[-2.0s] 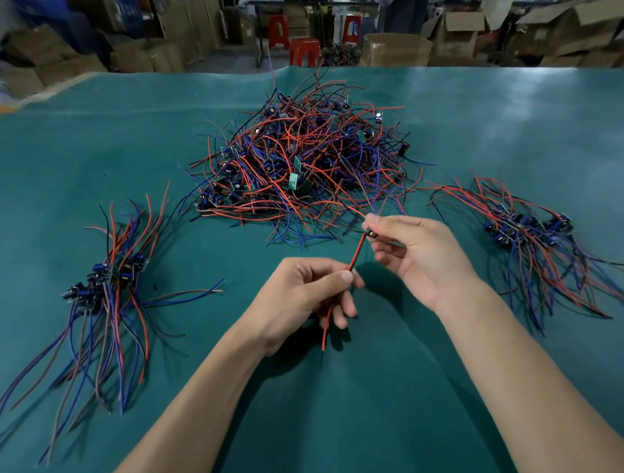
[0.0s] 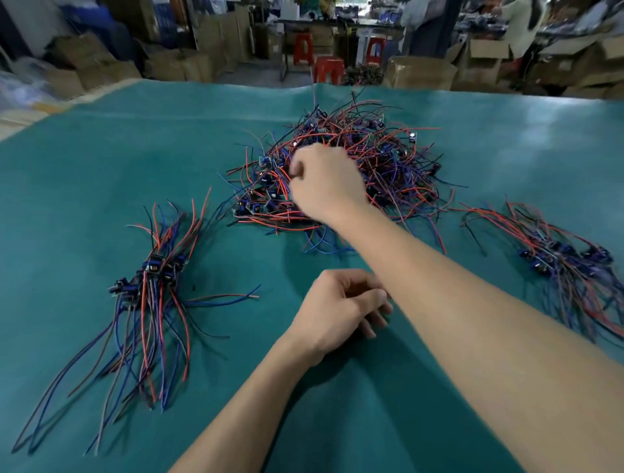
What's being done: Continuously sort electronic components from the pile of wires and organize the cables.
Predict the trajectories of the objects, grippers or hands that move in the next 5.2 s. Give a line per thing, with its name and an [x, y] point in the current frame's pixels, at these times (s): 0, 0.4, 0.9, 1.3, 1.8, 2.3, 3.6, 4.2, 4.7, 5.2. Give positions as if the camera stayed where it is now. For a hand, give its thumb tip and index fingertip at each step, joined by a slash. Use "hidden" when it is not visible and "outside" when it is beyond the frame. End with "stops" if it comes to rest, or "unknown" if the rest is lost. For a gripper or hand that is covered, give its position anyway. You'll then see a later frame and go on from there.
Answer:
small circuit board with colored wires: hidden [345, 177] [351, 274] [372, 287] [371, 273] [384, 288] [365, 273] [383, 273] [444, 244] [579, 212]
left hand: [371, 295]/[379, 297] [376, 294]/[386, 297] [353, 261]/[369, 266] [374, 269]/[385, 273] [377, 277]/[378, 268] [393, 301]/[383, 292] [362, 275]/[365, 262] [372, 277]/[388, 291] [389, 300]/[398, 312] [382, 297]/[392, 309]
right hand: [301, 179]/[295, 179] [355, 178]/[348, 177] [356, 285]/[349, 282] [363, 264]/[362, 266] [372, 261]/[370, 266] [417, 230]/[424, 245] [365, 267]/[363, 262] [379, 265]/[377, 269] [436, 232]/[433, 241] [557, 203]/[549, 206]

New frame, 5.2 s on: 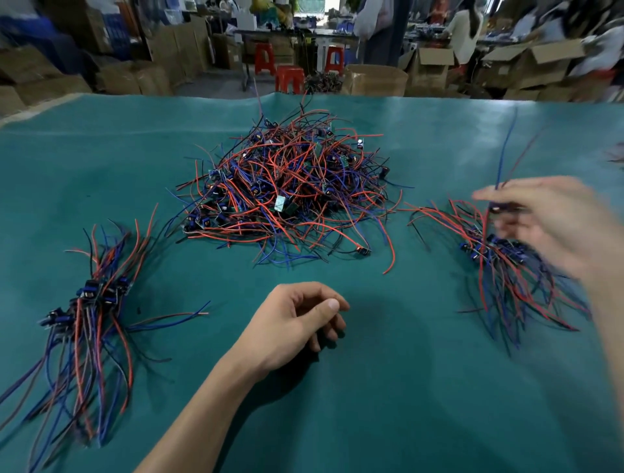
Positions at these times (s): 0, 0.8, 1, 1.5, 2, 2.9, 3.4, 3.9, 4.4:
small circuit board with colored wires: [497, 208] [494, 239] stops
small circuit board with colored wires: [363, 252] [351, 231] [376, 221] [330, 277] [319, 277] [332, 286] [339, 293] [306, 267] [318, 272]
left hand: [332, 302]/[342, 313] [323, 300]/[335, 302] [318, 293]/[329, 293] [330, 279]/[332, 284] [326, 281]/[319, 285] [332, 295]/[322, 295] [342, 302]/[332, 301] [308, 280]/[305, 275] [323, 285]/[330, 301]
right hand: [482, 200]/[477, 203] [346, 236]/[349, 236] [377, 215]/[359, 211] [330, 274]/[321, 267] [320, 266]/[320, 263] [366, 228]/[384, 238] [403, 218]/[408, 244] [333, 241]/[329, 262] [311, 285]/[314, 271]

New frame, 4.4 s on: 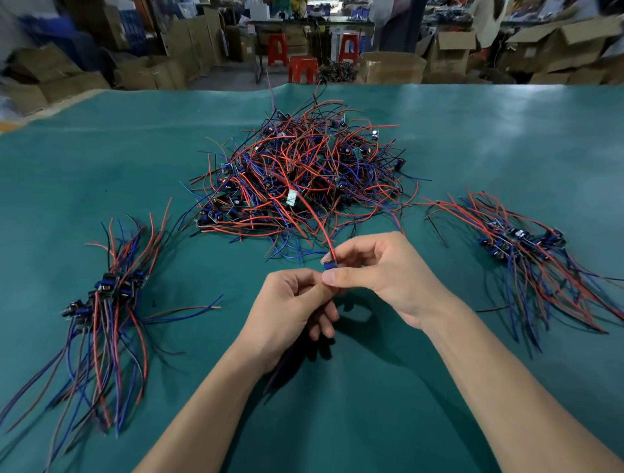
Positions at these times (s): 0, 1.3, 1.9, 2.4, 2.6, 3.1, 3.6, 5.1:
small circuit board with colored wires: [330, 266] [144, 292] stops
small circuit board with colored wires: [292, 197] [292, 197] [284, 199] [410, 181] [407, 216] [344, 272] [335, 274] [326, 276]
left hand: [334, 280]/[342, 296] [327, 314]/[343, 297] [339, 300]/[350, 301] [337, 299]/[349, 298] [336, 290]/[346, 291] [343, 277]/[350, 280] [342, 285]/[332, 290] [335, 290]/[329, 279]
right hand: [322, 280]/[325, 265] [128, 248]/[136, 237] [278, 198]/[292, 193] [404, 170]/[395, 169] [409, 211]/[386, 198] [349, 270]/[338, 254] [340, 280]/[339, 269] [314, 280]/[371, 201]

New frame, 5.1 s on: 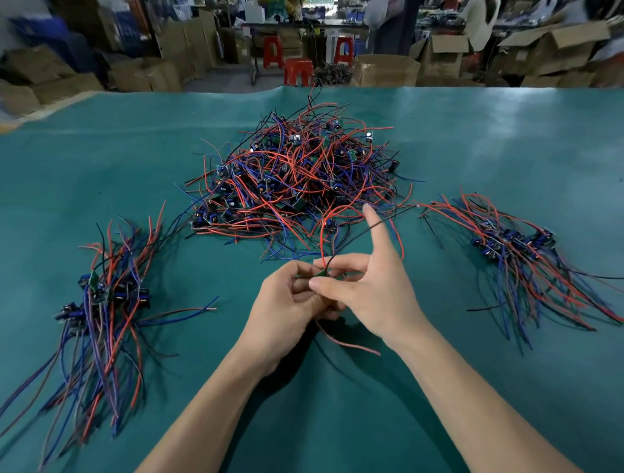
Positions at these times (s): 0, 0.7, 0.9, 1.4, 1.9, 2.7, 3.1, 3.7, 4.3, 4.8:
small circuit board with colored wires: [321, 277] [520, 202] [533, 246] hidden hidden hidden hidden hidden hidden hidden
small circuit board with colored wires: [331, 226] [331, 226] [331, 226] [325, 228] [327, 239] [319, 283] [321, 285] [336, 303] [347, 311] [326, 278]
left hand: [330, 291]/[324, 280] [346, 304]/[354, 311] [338, 296]/[348, 297] [330, 293]/[340, 288] [332, 278]/[342, 275] [340, 289]/[341, 297] [326, 268]/[332, 302] [345, 288]/[339, 316] [354, 299]/[344, 330] [326, 287]/[339, 292]
right hand: [309, 281]/[365, 203] [505, 186]/[581, 150] [512, 226]/[559, 190] [320, 233]/[335, 232] [334, 237]/[345, 236] [324, 254]/[333, 266] [325, 268]/[318, 264] [360, 235]/[361, 240] [402, 223]/[398, 234] [358, 229]/[344, 247]

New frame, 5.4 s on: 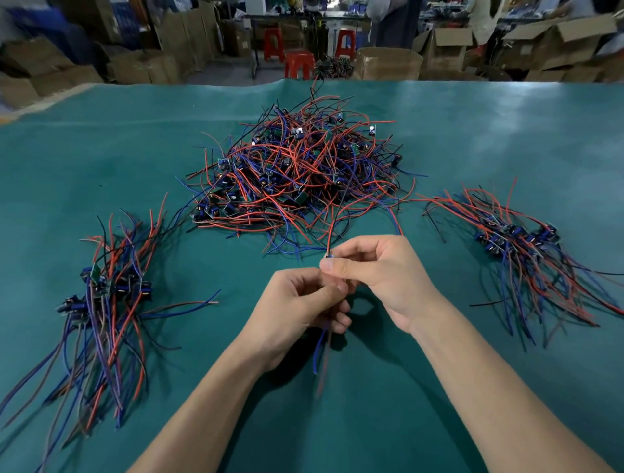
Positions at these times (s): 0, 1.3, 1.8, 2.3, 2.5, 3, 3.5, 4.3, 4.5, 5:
small circuit board with colored wires: [330, 259] [429, 225] [131, 198] [98, 288] stops
small circuit board with colored wires: hidden hidden hidden hidden [301, 197] [341, 185] [333, 254] [323, 260] [328, 265] [343, 284]
left hand: [345, 286]/[349, 296] [346, 323]/[355, 345] unknown
right hand: [319, 266]/[329, 261] [415, 202]/[424, 208] [92, 180]/[121, 200] [260, 178]/[257, 184] [309, 198]/[296, 196] [333, 177]/[344, 179] [337, 255]/[322, 239] [325, 257]/[321, 251] [324, 251]/[332, 255] [393, 214]/[395, 221]

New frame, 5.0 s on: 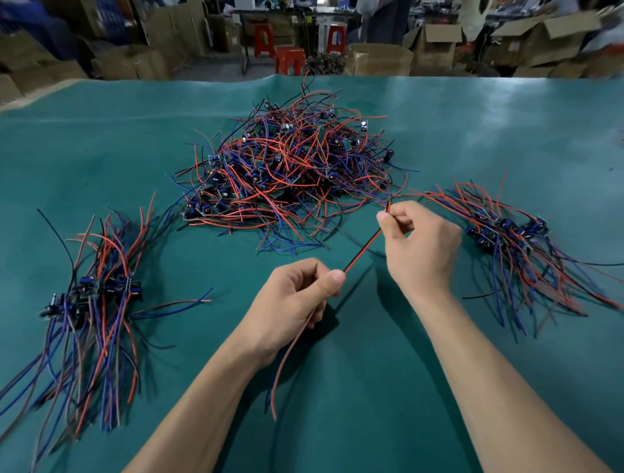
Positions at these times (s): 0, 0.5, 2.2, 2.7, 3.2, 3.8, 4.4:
small circuit board with colored wires: [336, 280] [340, 278] [347, 149] [109, 277] stops
small circuit board with colored wires: hidden hidden hidden hidden hidden [266, 245] [292, 247]
left hand: [343, 274]/[331, 295] [347, 286]/[342, 296] [340, 303]/[354, 301] unknown
right hand: [385, 209]/[388, 216] [408, 208]/[415, 222] [340, 140]/[340, 145] [134, 212]/[154, 209] [285, 198]/[281, 197] [353, 299]/[350, 299] [312, 278]/[320, 283]

